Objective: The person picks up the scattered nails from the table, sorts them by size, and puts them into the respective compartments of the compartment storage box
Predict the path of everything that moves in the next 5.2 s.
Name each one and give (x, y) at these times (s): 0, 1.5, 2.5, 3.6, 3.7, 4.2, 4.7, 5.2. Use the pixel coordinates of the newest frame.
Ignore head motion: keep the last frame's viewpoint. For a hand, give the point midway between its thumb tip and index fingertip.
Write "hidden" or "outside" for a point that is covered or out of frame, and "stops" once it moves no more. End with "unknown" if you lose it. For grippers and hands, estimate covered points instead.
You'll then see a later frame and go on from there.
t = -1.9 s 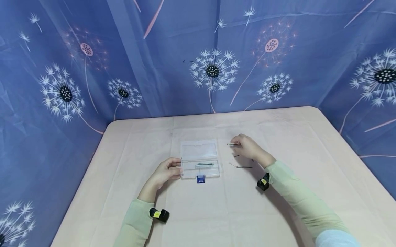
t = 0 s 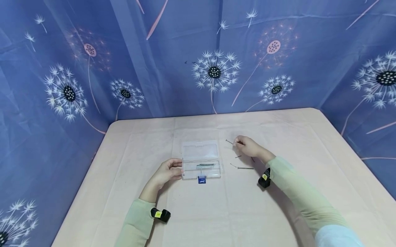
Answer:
long metal nail: (230, 142) (209, 153) (207, 162) stops
right hand: (237, 145) (219, 155) (214, 159) (228, 151) (229, 152) (240, 156) (249, 163) (253, 168)

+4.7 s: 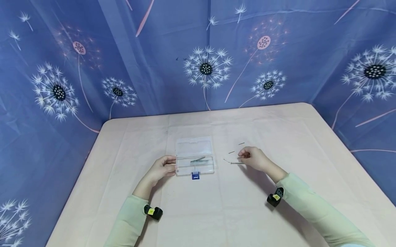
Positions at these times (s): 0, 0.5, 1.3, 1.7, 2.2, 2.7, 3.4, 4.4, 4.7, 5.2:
long metal nail: (237, 163) (237, 163) (236, 165) (233, 157) (227, 151) (216, 149) (203, 154) (200, 158) (199, 159) hidden
right hand: (242, 158) (245, 164) (244, 164) (241, 159) (236, 154) (225, 152) (212, 153) (208, 156) (210, 154) (220, 148)

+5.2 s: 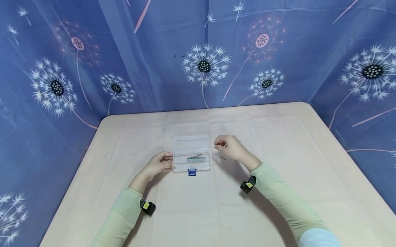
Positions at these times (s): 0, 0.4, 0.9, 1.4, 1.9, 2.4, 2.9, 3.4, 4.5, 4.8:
short metal nail: (242, 152) (242, 152) (242, 152) (242, 152) (243, 152) (241, 153) (241, 155) (239, 154) (216, 156) (212, 157)
right hand: (217, 146) (229, 143) (243, 147) (247, 152) (248, 154) (246, 156) (246, 158) (243, 157) (221, 157) (215, 160)

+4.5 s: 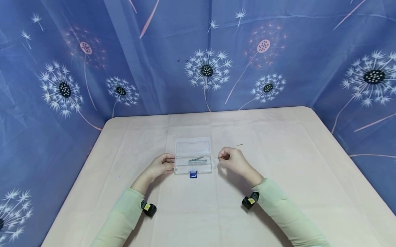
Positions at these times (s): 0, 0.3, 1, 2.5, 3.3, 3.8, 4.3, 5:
short metal nail: (217, 158) (213, 159) (206, 162) (206, 168) stops
short metal nail: (224, 161) (224, 161) (224, 161) (224, 161) (223, 160) (225, 158) (222, 157) (210, 159)
right hand: (222, 160) (216, 162) (209, 164) (227, 162) (226, 160) (229, 159) (225, 157) (213, 159)

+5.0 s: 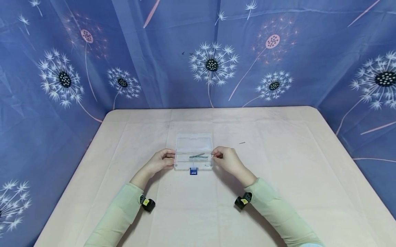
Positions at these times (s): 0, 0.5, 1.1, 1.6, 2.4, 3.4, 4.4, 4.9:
short metal nail: (212, 157) (207, 160) (207, 166) hidden hidden hidden hidden hidden
short metal nail: (232, 151) (232, 151) (232, 151) (232, 151) (232, 151) (230, 153) (226, 152) (217, 155)
right hand: (215, 157) (208, 159) (212, 156) (220, 151) (232, 151) (235, 153) (229, 152) (219, 154)

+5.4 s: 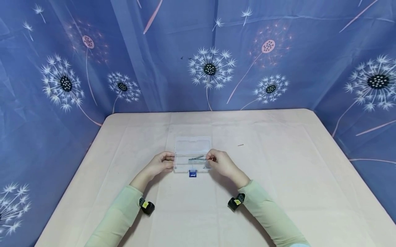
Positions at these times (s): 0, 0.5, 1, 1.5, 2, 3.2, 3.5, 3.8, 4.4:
right hand: (210, 161) (208, 163) (211, 160) (225, 150) (236, 146) (245, 144) stops

